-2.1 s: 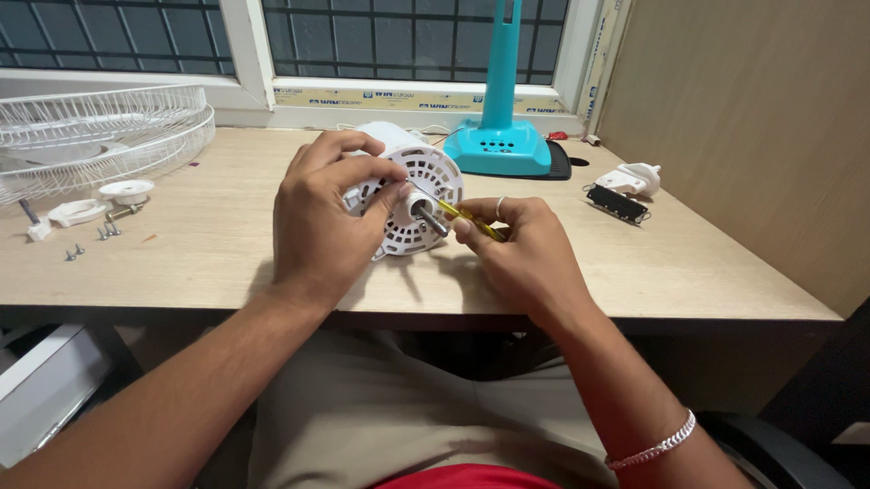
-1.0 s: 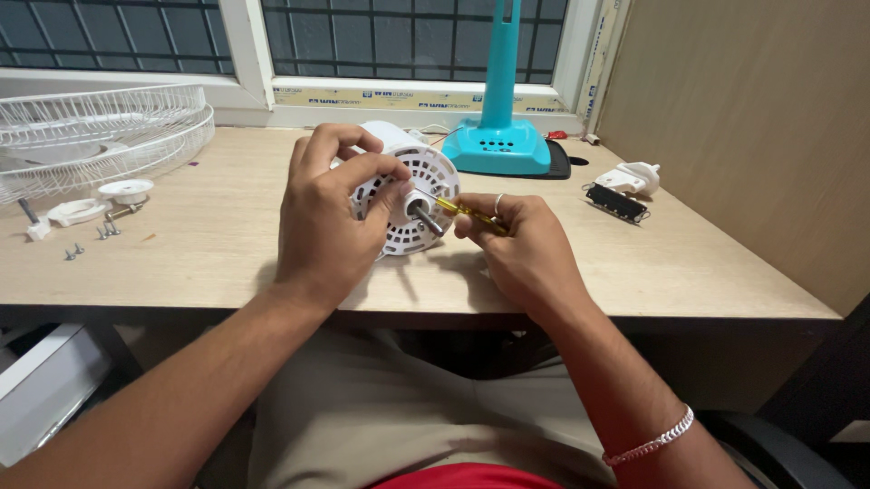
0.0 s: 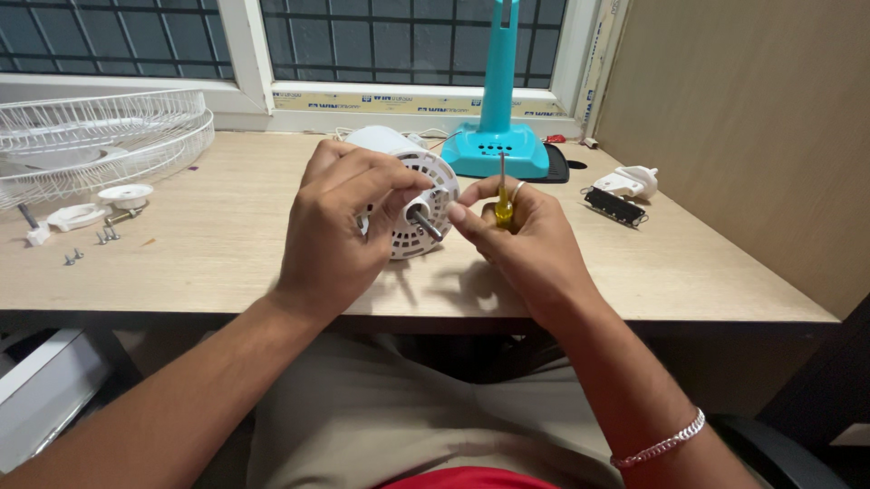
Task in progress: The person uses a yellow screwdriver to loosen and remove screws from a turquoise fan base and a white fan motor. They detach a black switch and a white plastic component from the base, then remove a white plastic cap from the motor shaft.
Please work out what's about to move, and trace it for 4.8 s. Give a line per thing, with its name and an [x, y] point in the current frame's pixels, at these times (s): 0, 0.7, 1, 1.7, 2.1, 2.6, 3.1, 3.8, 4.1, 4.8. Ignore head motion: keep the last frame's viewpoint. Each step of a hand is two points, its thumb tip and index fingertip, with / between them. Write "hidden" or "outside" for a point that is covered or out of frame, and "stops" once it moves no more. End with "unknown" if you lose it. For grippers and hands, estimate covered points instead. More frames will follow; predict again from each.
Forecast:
white fan motor: [401, 187] [400, 187] [399, 187] [389, 171] [381, 164] [381, 164] [381, 164] [381, 164] [381, 164] [399, 168]
yellow screwdriver: [503, 204] [481, 216] [483, 214] [515, 179] [465, 215] [413, 226] [412, 226] [415, 224] [428, 214] [452, 202]
small metal screw: [434, 187] hidden hidden hidden hidden hidden hidden hidden [115, 238] [115, 238]
left hand: [408, 193]/[421, 184] [427, 206]/[428, 200] [425, 202]/[420, 195] [414, 206]/[424, 194] [410, 200]/[408, 190] [342, 172]/[340, 161] [103, 215]/[98, 216] [139, 218]/[128, 203] [354, 179]/[293, 134] [386, 201]/[371, 134]
right hand: [454, 211]/[462, 209] [430, 242]/[426, 219] [430, 237]/[434, 218] [469, 192]/[482, 192] [426, 216]/[434, 204] [386, 239]/[400, 217] [387, 245]/[400, 223] [390, 242]/[403, 225] [399, 218]/[415, 207] [418, 203]/[433, 202]

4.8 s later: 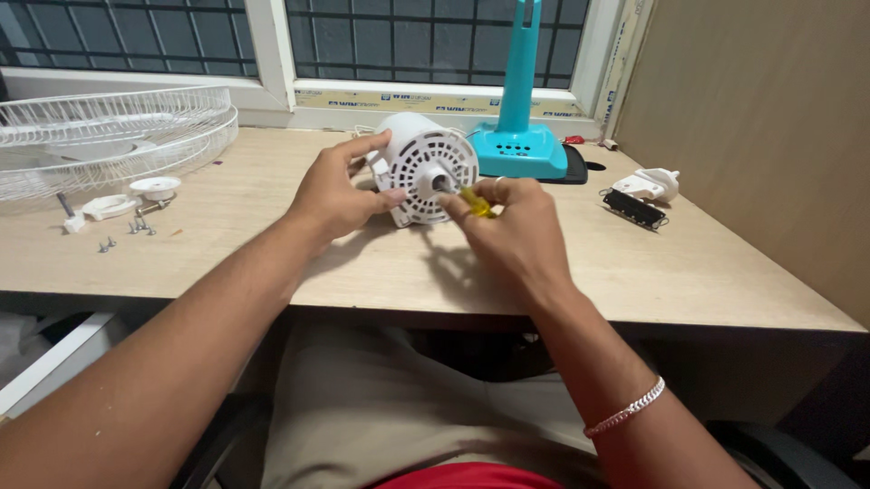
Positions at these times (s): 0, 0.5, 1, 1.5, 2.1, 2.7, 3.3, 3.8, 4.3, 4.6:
white fan motor: [423, 167] [431, 166] [438, 168] stops
yellow screwdriver: [474, 202] [503, 178] [483, 172] [489, 213] [490, 211] [483, 204] [481, 201] [487, 204] [484, 200] [484, 189]
left hand: [407, 199]/[394, 133] [405, 197]/[400, 131] [421, 183]/[415, 143] [430, 188]/[423, 145] [435, 198]/[424, 148] [430, 202]/[419, 150] stops
right hand: [441, 202]/[455, 202] [470, 183]/[491, 174] [482, 161]/[479, 157] [471, 195]/[475, 189] [476, 191]/[476, 196] [466, 200]/[485, 201] [456, 198]/[477, 186] [469, 193]/[485, 197] [464, 202]/[469, 189] [485, 180]/[505, 168]

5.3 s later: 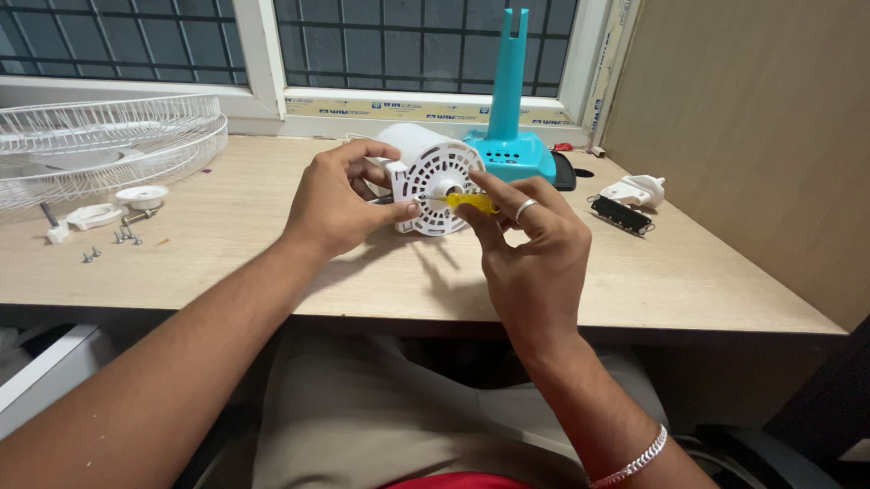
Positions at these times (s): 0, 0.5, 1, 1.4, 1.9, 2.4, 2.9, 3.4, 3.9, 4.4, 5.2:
yellow screwdriver: [469, 201] [460, 201] [451, 207] [448, 199] [450, 204] [447, 204] [444, 203] [446, 203] [448, 205] [448, 199] [458, 208]
right hand: [461, 211]/[470, 168] [453, 212]/[457, 163] [449, 218]/[460, 194] [449, 213]/[448, 172] [455, 215]/[453, 179] [442, 223]/[442, 185] [458, 214]/[442, 175] [471, 213]/[446, 173] [465, 214]/[445, 178] [459, 214]/[450, 168] [452, 219]/[454, 164]

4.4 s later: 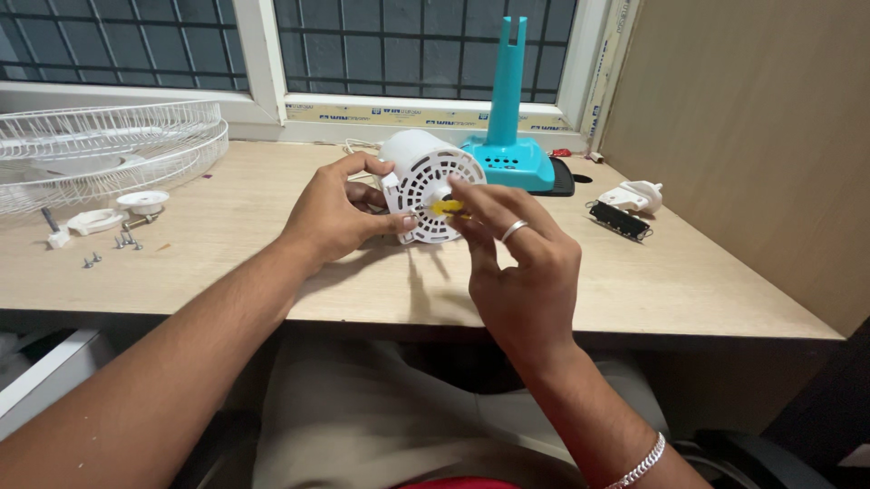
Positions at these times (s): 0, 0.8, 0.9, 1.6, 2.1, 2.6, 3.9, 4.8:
yellow screwdriver: [447, 206] [457, 215] [459, 208] [487, 174] [469, 187] [464, 187] [468, 184] [481, 205]
right hand: [458, 221]/[449, 176] [451, 225]/[453, 172] [462, 218]/[468, 158] [508, 150]/[518, 140] [483, 170]/[485, 166] [483, 172]/[481, 141] [484, 174]/[486, 155] [492, 168]/[509, 194]

